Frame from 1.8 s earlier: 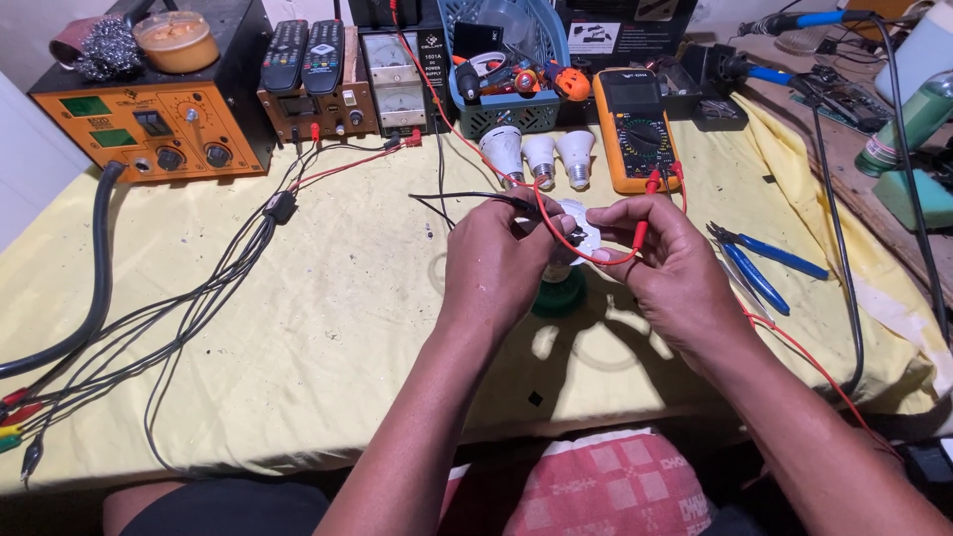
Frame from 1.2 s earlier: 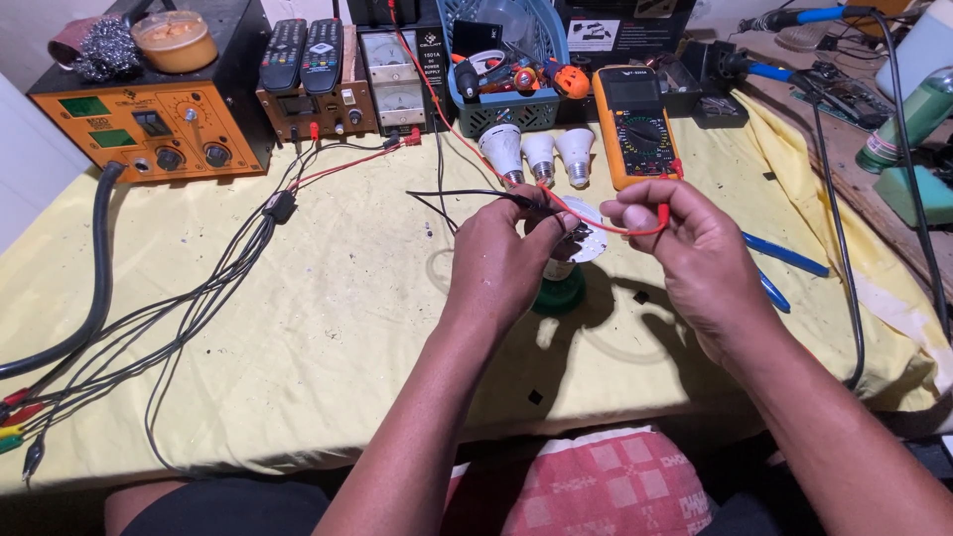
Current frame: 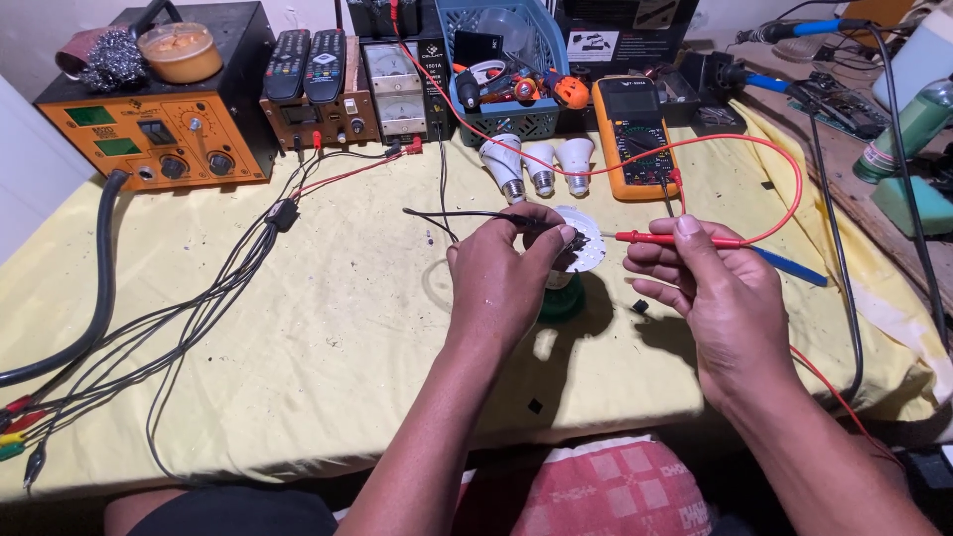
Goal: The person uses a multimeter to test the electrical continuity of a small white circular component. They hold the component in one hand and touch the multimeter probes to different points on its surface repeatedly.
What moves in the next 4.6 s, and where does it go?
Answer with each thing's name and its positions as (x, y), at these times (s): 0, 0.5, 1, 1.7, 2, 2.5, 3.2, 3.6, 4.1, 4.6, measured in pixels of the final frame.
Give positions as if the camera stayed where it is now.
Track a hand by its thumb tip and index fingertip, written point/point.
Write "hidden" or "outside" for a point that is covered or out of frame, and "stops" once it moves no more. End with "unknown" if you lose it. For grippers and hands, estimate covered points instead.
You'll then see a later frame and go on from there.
red test probe: (677, 240) (673, 242) (674, 241) (683, 236) (677, 238) (642, 252) (639, 248) (641, 249) (647, 240) (686, 241)
right hand: (683, 219)/(653, 227) (677, 219)/(646, 232) (677, 220)/(647, 232) (684, 222)/(658, 215) (669, 236)/(659, 220) (597, 271)/(623, 239) (593, 269)/(618, 236) (596, 270)/(619, 237) (625, 241)/(621, 226) (703, 213)/(660, 231)

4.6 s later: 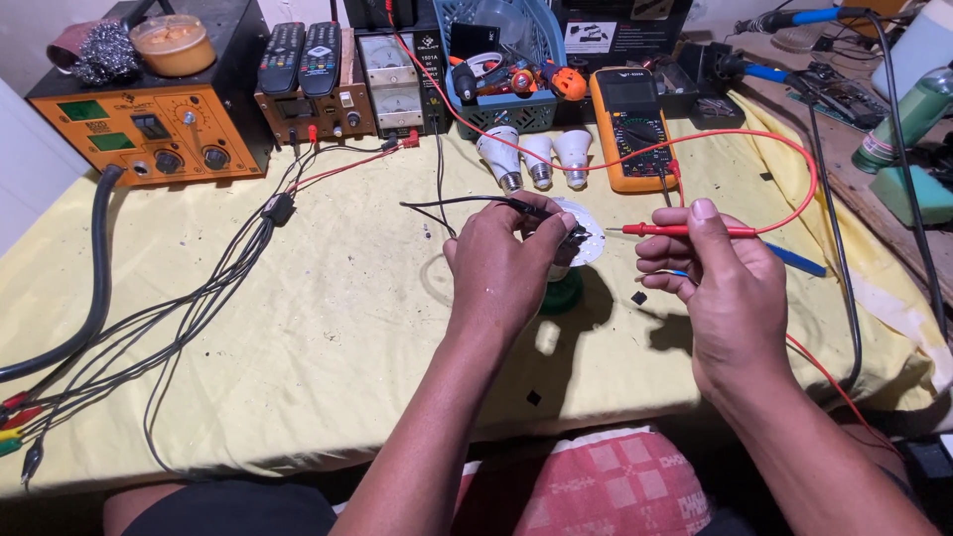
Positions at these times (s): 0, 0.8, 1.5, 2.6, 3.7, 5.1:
red test probe: (685, 231) (676, 233) (674, 233) (657, 217) (674, 213) (676, 214)
right hand: (702, 202)/(658, 221) (685, 205)/(645, 224) (684, 205)/(644, 223) (657, 202)/(632, 204) (694, 181)/(649, 205) (693, 184)/(648, 207)

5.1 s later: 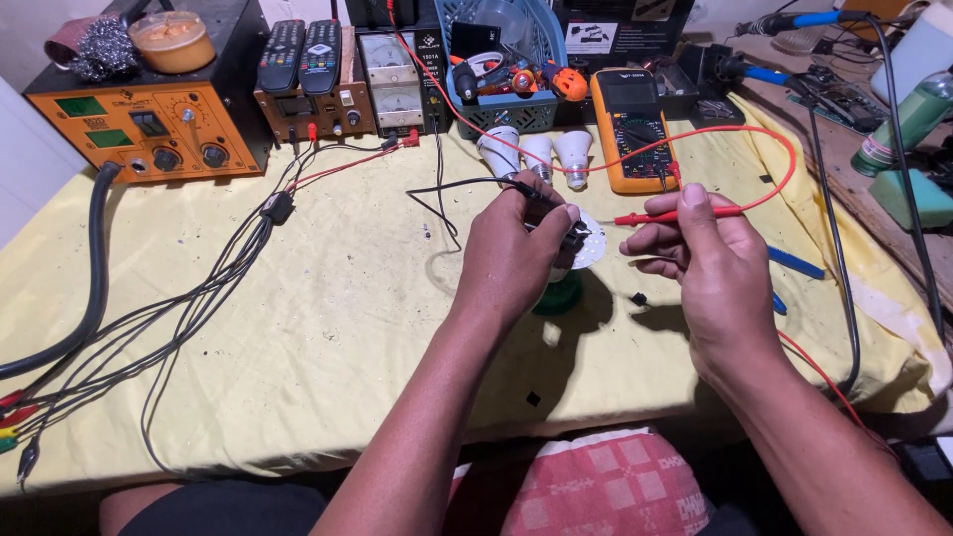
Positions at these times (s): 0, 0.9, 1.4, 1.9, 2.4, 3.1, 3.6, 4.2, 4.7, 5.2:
red test probe: (677, 216) (679, 233) (665, 228) (653, 213) (648, 212) (653, 206) (710, 195) (688, 211) (682, 211) (673, 209)
right hand: (695, 186)/(649, 208) (626, 242)/(637, 232) (586, 267)/(627, 239) (591, 259)/(618, 228) (594, 258)/(622, 230) (638, 207)/(620, 176) (698, 174)/(688, 184) (648, 216)/(668, 203) (645, 211)/(664, 203) (636, 210)/(651, 204)

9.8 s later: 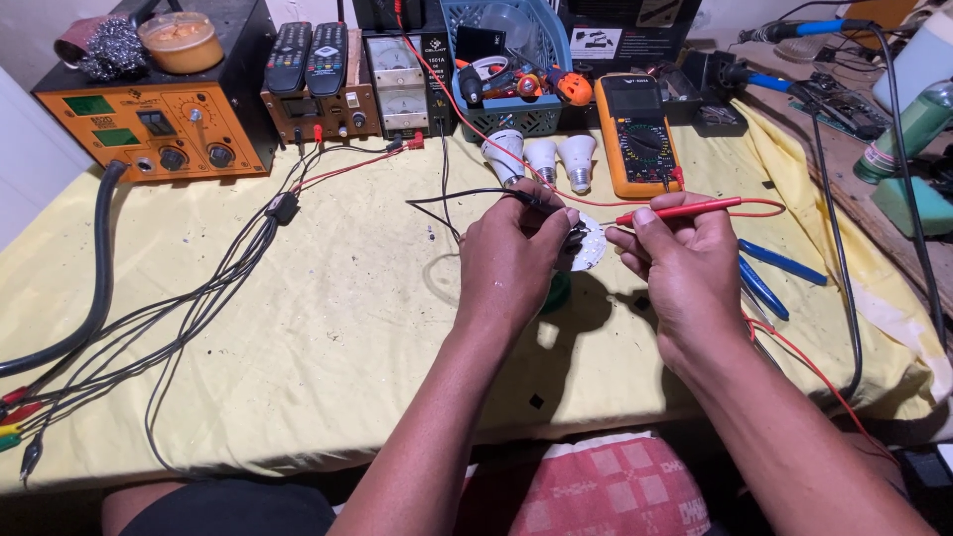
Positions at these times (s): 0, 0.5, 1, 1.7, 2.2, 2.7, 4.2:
red test probe: (676, 211) (671, 211) (670, 211) (676, 210) (686, 232) (681, 232) (676, 219)
left hand: (567, 212)/(561, 223) (561, 213)/(560, 209) (564, 214)/(562, 210) (565, 214)/(563, 210) (564, 215)/(562, 211) (563, 215)/(562, 209) (552, 204)/(547, 201)
right hand: (640, 211)/(656, 205) (636, 214)/(653, 202) (636, 214)/(652, 200) (640, 211)/(658, 200) (648, 230)/(667, 218) (644, 231)/(664, 220) (641, 219)/(660, 207)

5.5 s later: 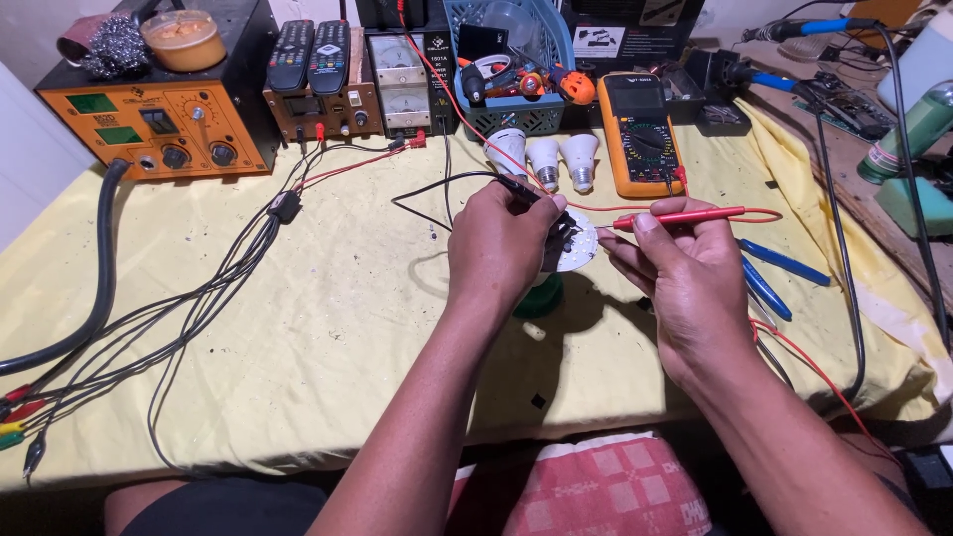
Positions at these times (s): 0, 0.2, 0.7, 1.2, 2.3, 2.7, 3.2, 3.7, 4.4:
red test probe: (676, 217) (677, 215) (666, 211) (664, 213) (660, 213) (661, 213) (678, 231) (673, 238) (668, 241)
right hand: (639, 219)/(660, 206) (639, 217)/(657, 205) (631, 216)/(647, 201) (627, 216)/(643, 201) (621, 217)/(640, 202) (621, 217)/(639, 202) (641, 231)/(660, 216) (635, 239)/(652, 226) (628, 239)/(649, 225)

